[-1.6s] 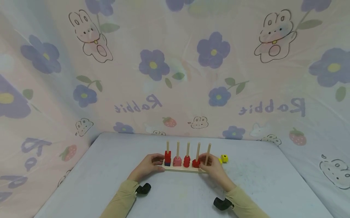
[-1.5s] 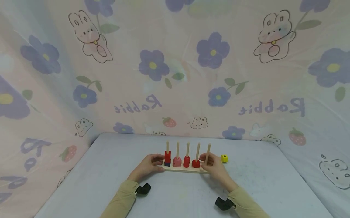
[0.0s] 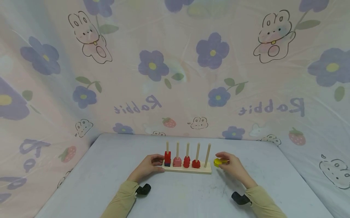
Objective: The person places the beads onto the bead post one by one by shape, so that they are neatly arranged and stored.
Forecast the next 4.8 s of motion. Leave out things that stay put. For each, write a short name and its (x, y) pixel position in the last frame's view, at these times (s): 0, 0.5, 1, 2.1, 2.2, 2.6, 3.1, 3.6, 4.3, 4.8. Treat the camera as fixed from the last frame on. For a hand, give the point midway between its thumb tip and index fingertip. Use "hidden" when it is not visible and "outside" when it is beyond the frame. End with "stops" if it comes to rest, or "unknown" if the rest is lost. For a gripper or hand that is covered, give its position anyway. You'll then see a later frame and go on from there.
yellow hexagonal bead: (218, 162) (217, 162) (221, 165) (220, 165) (220, 165) (218, 166) (219, 148) (213, 134) (201, 140) (199, 144)
right hand: (220, 161) (220, 163) (221, 164) (221, 167) (221, 167) (219, 167) (220, 150) (214, 135) (200, 141) (199, 144)

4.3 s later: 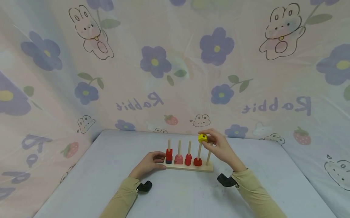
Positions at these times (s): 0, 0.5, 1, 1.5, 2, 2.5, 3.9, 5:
yellow hexagonal bead: (203, 138) (201, 142) (199, 154) (198, 157) stops
yellow hexagonal bead: (226, 156) (226, 156) (226, 156) (226, 156) (226, 156) (226, 156) (216, 132) (200, 145)
right hand: (202, 139) (201, 142) (202, 155) (203, 158) (226, 149) (231, 155) (217, 133) (202, 146)

